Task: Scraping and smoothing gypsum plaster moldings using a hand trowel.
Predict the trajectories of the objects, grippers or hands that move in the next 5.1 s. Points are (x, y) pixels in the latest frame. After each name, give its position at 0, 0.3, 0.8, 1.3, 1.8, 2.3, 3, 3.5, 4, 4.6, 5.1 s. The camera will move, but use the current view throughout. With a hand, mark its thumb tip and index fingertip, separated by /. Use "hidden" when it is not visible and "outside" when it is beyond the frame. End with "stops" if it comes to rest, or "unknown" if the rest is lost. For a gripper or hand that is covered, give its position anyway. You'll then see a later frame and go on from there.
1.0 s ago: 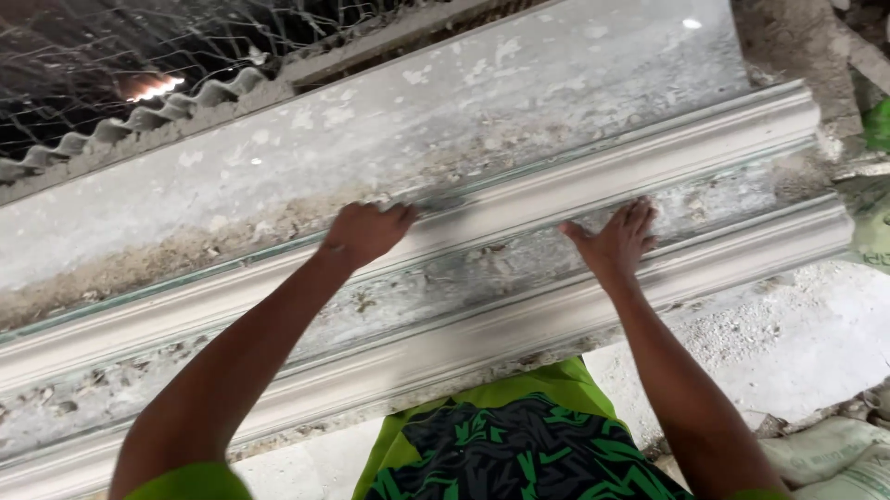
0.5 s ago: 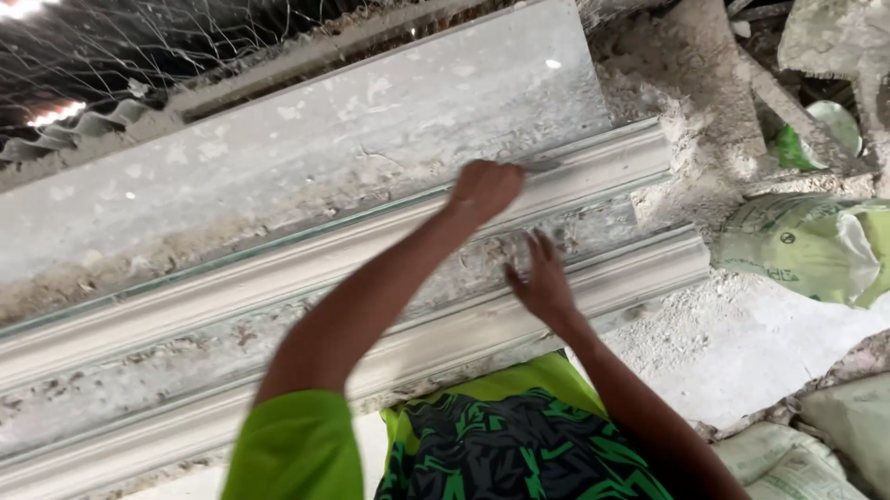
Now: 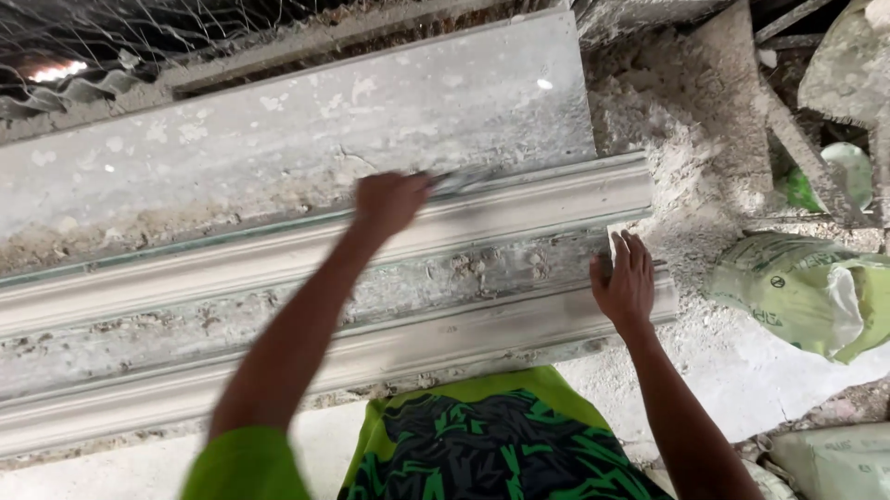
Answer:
small metal hand trowel: (452, 178) (534, 181) (533, 176) (496, 186) (643, 174) (436, 208) (526, 195) (418, 205) (487, 191) (434, 199) (619, 187)
left hand: (429, 190)/(426, 188) (512, 190)/(512, 185) (521, 181)/(519, 173) (470, 195)/(465, 195) (607, 184)/(597, 196) (395, 216)/(422, 199) (498, 201)/(492, 201) (401, 218)/(398, 212) (462, 201)/(476, 192) (411, 214)/(411, 207) (591, 205)/(590, 187)
right hand: (595, 258)/(616, 233) (597, 260)/(613, 231) (605, 259)/(622, 229) (606, 267)/(624, 236) (599, 267)/(617, 235) (611, 270)/(630, 238) (607, 274)/(623, 243) (598, 268)/(615, 238) (598, 266)/(610, 237) (599, 270)/(617, 239) (603, 281)/(623, 251)

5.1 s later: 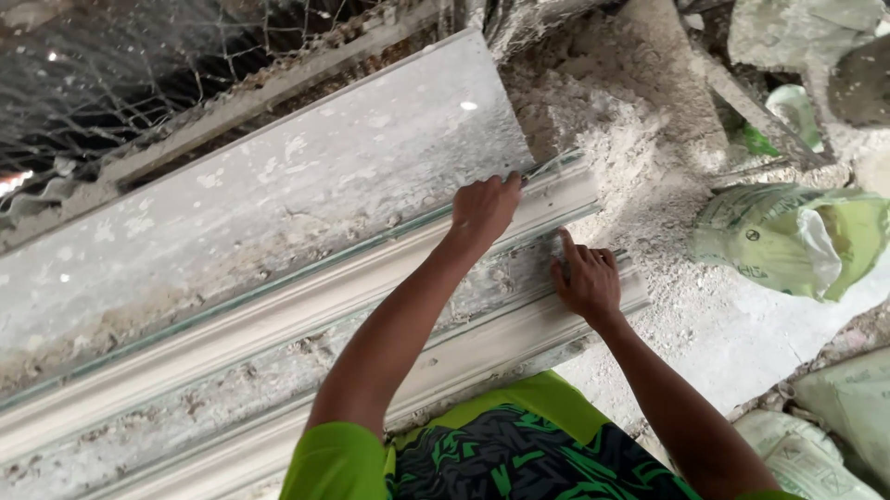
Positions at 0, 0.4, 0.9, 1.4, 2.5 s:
small metal hand trowel: (540, 169) (526, 118) (514, 82) (517, 105) (385, 368)
left hand: (520, 194)/(514, 177) (519, 121)/(505, 140) (499, 95)/(494, 97) (470, 126)/(471, 130) (398, 396)/(377, 375)

